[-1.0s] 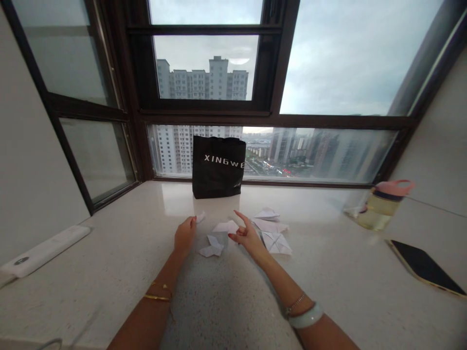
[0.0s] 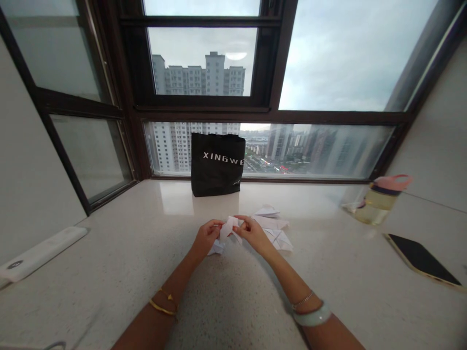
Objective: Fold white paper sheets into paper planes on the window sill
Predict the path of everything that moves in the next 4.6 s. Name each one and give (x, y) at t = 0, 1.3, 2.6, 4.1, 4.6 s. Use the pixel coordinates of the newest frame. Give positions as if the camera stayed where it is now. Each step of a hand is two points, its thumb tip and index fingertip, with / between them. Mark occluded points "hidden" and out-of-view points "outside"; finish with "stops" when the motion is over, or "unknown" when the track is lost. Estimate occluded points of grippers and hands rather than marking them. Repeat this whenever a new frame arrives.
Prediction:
angular folded white paper piece: (228, 227) (218, 212) (230, 223) (295, 266) hidden
pointed white origami piece: (216, 249) (215, 250) (227, 237) (284, 271) (285, 268)
left hand: (224, 228)/(226, 227) (216, 220)/(216, 213) (225, 232)/(229, 230) (228, 235)/(234, 236) (223, 232)/(228, 233)
right hand: (233, 227)/(235, 220) (218, 256)/(219, 240) (229, 242)/(228, 216) (288, 262)/(296, 264) (277, 242)/(273, 236)

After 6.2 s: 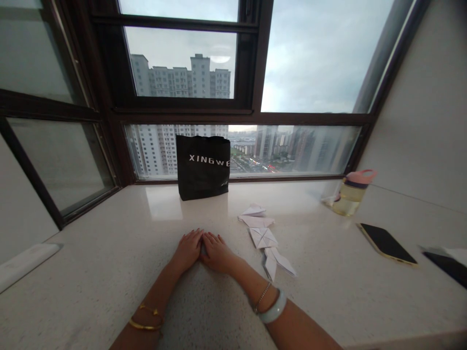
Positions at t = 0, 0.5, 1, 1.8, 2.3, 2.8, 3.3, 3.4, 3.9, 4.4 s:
square folded white origami: (263, 237) (263, 237) (263, 237) (263, 237) (263, 237) (263, 237) (247, 237) (231, 233) hidden hidden
pointed white origami piece: (270, 266) (270, 266) (270, 266) (270, 266) (270, 266) (270, 266) (252, 272) (228, 268) (213, 249) hidden
left hand: (199, 242)/(204, 233) (200, 242)/(204, 234) (200, 242)/(203, 234) (200, 242)/(201, 227) (201, 243)/(202, 227) (185, 224)/(186, 214) (209, 236)/(206, 230) (211, 236)/(210, 231) (200, 206)/(197, 195) (208, 232)/(209, 224)

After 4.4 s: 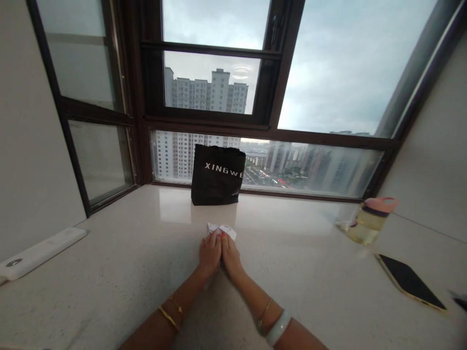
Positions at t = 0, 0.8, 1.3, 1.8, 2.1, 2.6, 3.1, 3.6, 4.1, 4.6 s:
long narrow white paper plane: hidden hidden (201, 248) (180, 272) (170, 270) (153, 272) (146, 272) stops
small white paper plane: hidden hidden hidden (183, 247) (184, 241) (168, 238) (148, 243) stops
small square folded paper: hidden hidden (210, 198) (207, 209) (205, 215) (202, 225) (195, 218) (191, 215) stops
left hand: (218, 239)/(219, 232) (212, 241)/(208, 233) (202, 203)/(199, 194) (229, 273)/(227, 251) (216, 258)/(221, 239) (203, 245)/(205, 238) (209, 231)/(208, 227) (218, 243)/(217, 234) (218, 247)/(218, 238) (219, 247)/(218, 238)
right hand: (223, 238)/(220, 232) (223, 232)/(222, 230) (242, 199)/(235, 198) (229, 231)/(227, 236) (232, 228)/(224, 229) (233, 229)/(226, 233) (231, 231)/(225, 235) (227, 236)/(223, 231) (227, 247)/(222, 238) (227, 248)/(221, 239)

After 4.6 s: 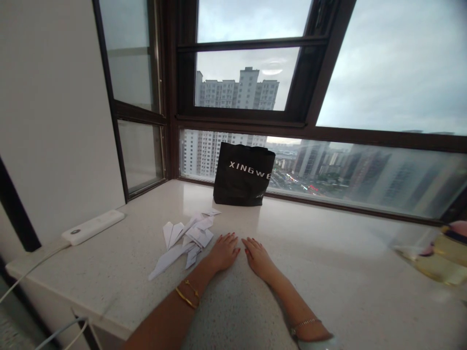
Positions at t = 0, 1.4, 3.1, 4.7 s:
left hand: (239, 249)/(238, 240) (203, 230)/(201, 219) (246, 244)/(239, 241) (242, 237)/(238, 236)
right hand: (248, 252)/(242, 241) (248, 252)/(242, 242) (249, 235)/(252, 239) outside

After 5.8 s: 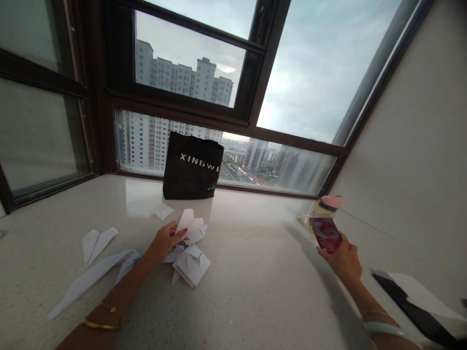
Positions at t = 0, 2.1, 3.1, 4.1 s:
smartphone in yellow case: (327, 235) (340, 256) (342, 265) (342, 265)
long narrow white paper plane: (89, 278) (89, 278) hidden (130, 261)
blunt-winged white paper plane: (189, 224) (192, 225) (201, 232) (179, 218)
right hand: (317, 244)/(340, 233) (325, 248)/(336, 250) (199, 233)/(203, 227) (206, 230)/(209, 223)

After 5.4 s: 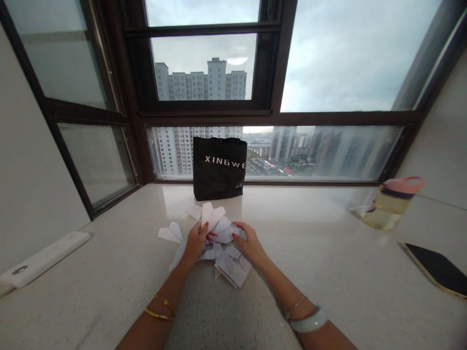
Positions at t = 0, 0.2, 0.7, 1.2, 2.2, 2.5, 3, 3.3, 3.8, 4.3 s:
blunt-winged white paper plane: (212, 216) (209, 214) (203, 214) (208, 212) (206, 217) (203, 212) (218, 209) (223, 219) (229, 220) (227, 219)
wide white paper plane: (225, 230) (224, 229) (225, 230) (226, 230) (239, 214) (228, 230) (246, 224) (239, 221) stops
left hand: (209, 223)/(209, 231) (208, 225)/(209, 229) (204, 227)/(208, 219) (205, 227)/(211, 223) (209, 238)/(210, 220) (201, 224)/(196, 210) (220, 230)/(222, 219) (224, 234)/(212, 211) (232, 243)/(231, 224) (231, 238)/(217, 215)
right hand: (235, 235)/(232, 226) (230, 244)/(224, 240) (232, 241)/(237, 224) (236, 233)/(230, 228) (246, 225)/(248, 214) (241, 228)/(237, 224) (234, 227)/(234, 233) stops

